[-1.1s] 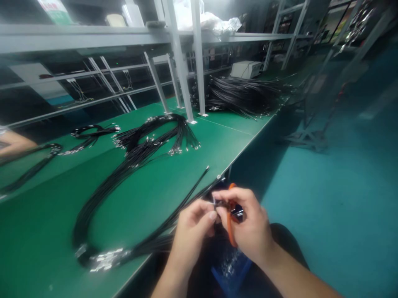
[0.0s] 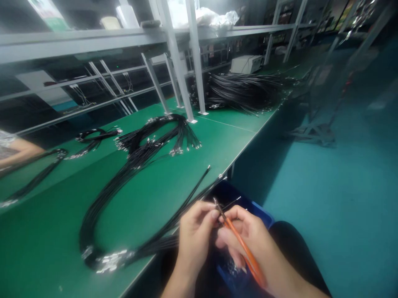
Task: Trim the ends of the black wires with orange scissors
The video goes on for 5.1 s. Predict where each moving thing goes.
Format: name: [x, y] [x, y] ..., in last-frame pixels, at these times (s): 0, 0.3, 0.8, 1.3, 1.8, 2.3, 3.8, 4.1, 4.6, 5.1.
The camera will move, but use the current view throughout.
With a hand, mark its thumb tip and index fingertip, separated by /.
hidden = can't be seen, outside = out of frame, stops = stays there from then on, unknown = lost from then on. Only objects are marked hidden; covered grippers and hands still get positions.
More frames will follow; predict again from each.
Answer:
orange scissors: [236, 236] [237, 234] [241, 241] [243, 238] [223, 216] [228, 234] [255, 210] [252, 210] [251, 214] [250, 219]
black wire: hidden hidden hidden hidden hidden [183, 195] [235, 210] [232, 211] [233, 220] [232, 214]
left hand: [218, 211]/[220, 214] [219, 210]/[221, 212] [219, 210]/[220, 212] [220, 208]/[221, 210] [193, 205]/[194, 207] [180, 200]/[181, 202] [236, 212]/[238, 217] [232, 214]/[235, 219] [232, 227]/[236, 222] [233, 222]/[235, 219]
right hand: [217, 228]/[221, 228] [217, 223]/[222, 226] [221, 234]/[227, 233] [226, 227]/[232, 229] [224, 213]/[222, 209] [227, 234]/[226, 228] [238, 200]/[248, 191] [235, 201]/[244, 192] unknown

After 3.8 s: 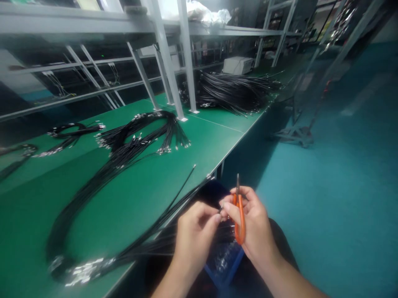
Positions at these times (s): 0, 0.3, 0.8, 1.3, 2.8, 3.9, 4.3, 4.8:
orange scissors: [239, 211] [236, 211] [234, 216] [233, 221] [226, 211] [223, 217] [228, 214] [222, 221]
black wire: [220, 212] [216, 213] [218, 222] [216, 216] [209, 209] [204, 210] stops
left hand: [220, 214]/[222, 219] [216, 216]/[219, 220] [216, 229]/[220, 224] [217, 225]/[219, 220] [207, 213]/[209, 208] [208, 215]/[202, 223] stops

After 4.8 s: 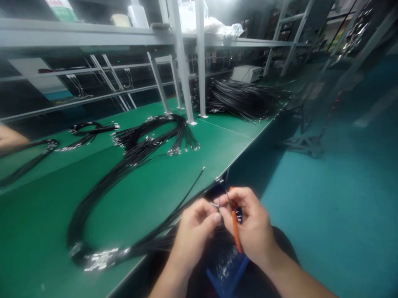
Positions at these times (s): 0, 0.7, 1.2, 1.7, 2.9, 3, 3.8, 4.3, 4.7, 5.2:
orange scissors: [235, 219] [239, 240] [237, 234] [238, 233] [251, 227] [241, 222] [252, 209] [254, 210] [245, 212] [240, 215]
black wire: [217, 208] [209, 203] [217, 206] [218, 206] [228, 217] hidden hidden hidden hidden hidden
black wire: hidden hidden hidden hidden hidden hidden [232, 200] [234, 210] [228, 210] [224, 209]
left hand: [222, 213]/[215, 221] [210, 206]/[210, 209] [218, 211]/[217, 212] [219, 209]/[218, 213] [225, 222]/[228, 226] [225, 229]/[226, 232] [230, 203]/[232, 207] [233, 215]/[236, 220] [229, 213]/[229, 212] [221, 205]/[221, 213]
right hand: [222, 208]/[226, 200] [222, 236]/[224, 227] [220, 223]/[222, 226] [227, 220]/[224, 228] [237, 214]/[240, 205] [231, 209]/[233, 200] [237, 198]/[245, 190] [239, 200]/[249, 192] [234, 206]/[238, 197] [228, 210]/[232, 199]

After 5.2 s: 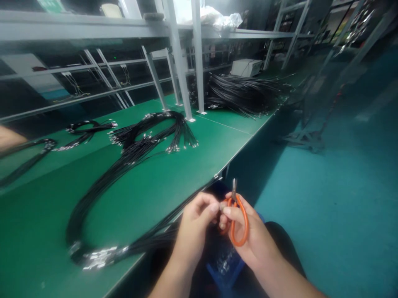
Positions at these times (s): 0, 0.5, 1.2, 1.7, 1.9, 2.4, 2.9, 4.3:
orange scissors: [236, 213] [233, 210] [232, 205] [234, 213] [226, 215] [233, 240] [231, 235] [246, 233]
black wire: [220, 207] [215, 203] [214, 202] [212, 203] [213, 205] [205, 201] [214, 204] [224, 209]
left hand: [217, 203]/[218, 211] [210, 205]/[213, 198] [214, 208]/[215, 214] [214, 208]/[211, 214] [215, 211]/[213, 217] [206, 204]/[206, 206] [213, 209]/[214, 212] [222, 211]/[225, 213]
right hand: [225, 208]/[229, 197] [224, 202]/[229, 194] [219, 197]/[227, 188] [220, 204]/[229, 191] [217, 207]/[221, 198] [212, 240]/[218, 230] [210, 226]/[215, 224] [228, 220]/[232, 214]

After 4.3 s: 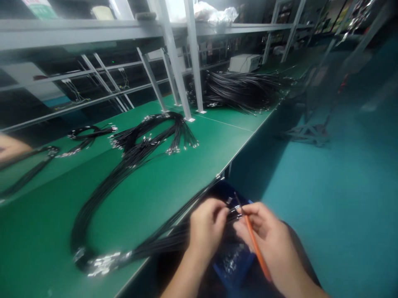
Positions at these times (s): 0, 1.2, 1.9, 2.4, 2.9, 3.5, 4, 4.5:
orange scissors: [252, 236] [261, 236] [259, 210] [258, 220] [251, 220] [243, 220] [241, 216] [238, 212]
black wire: hidden [225, 193] [231, 210] [231, 217] [224, 212] [221, 210] [215, 207] [216, 205]
left hand: [227, 212]/[230, 215] [221, 198]/[222, 199] [227, 217]/[229, 222] [227, 227]/[234, 223] [224, 217]/[227, 219] [219, 210]/[221, 219] [210, 206]/[212, 209] [213, 211]/[215, 208]
right hand: [233, 223]/[237, 216] [237, 225]/[242, 219] [239, 198]/[250, 192] [237, 207]/[245, 198] unknown

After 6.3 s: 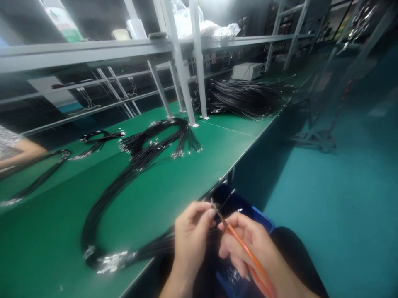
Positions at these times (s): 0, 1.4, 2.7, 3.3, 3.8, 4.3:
orange scissors: [239, 242] [241, 242] [251, 205] [253, 213] [249, 217] [244, 221]
black wire: hidden hidden [234, 203] [231, 209] [229, 209] [226, 209]
left hand: [214, 210]/[215, 212] [218, 212]/[220, 214] [234, 207]/[232, 208] [232, 212]/[233, 216] unknown
right hand: [218, 234]/[221, 231] [220, 229]/[224, 232] [236, 200]/[244, 188] [239, 205]/[249, 194] unknown

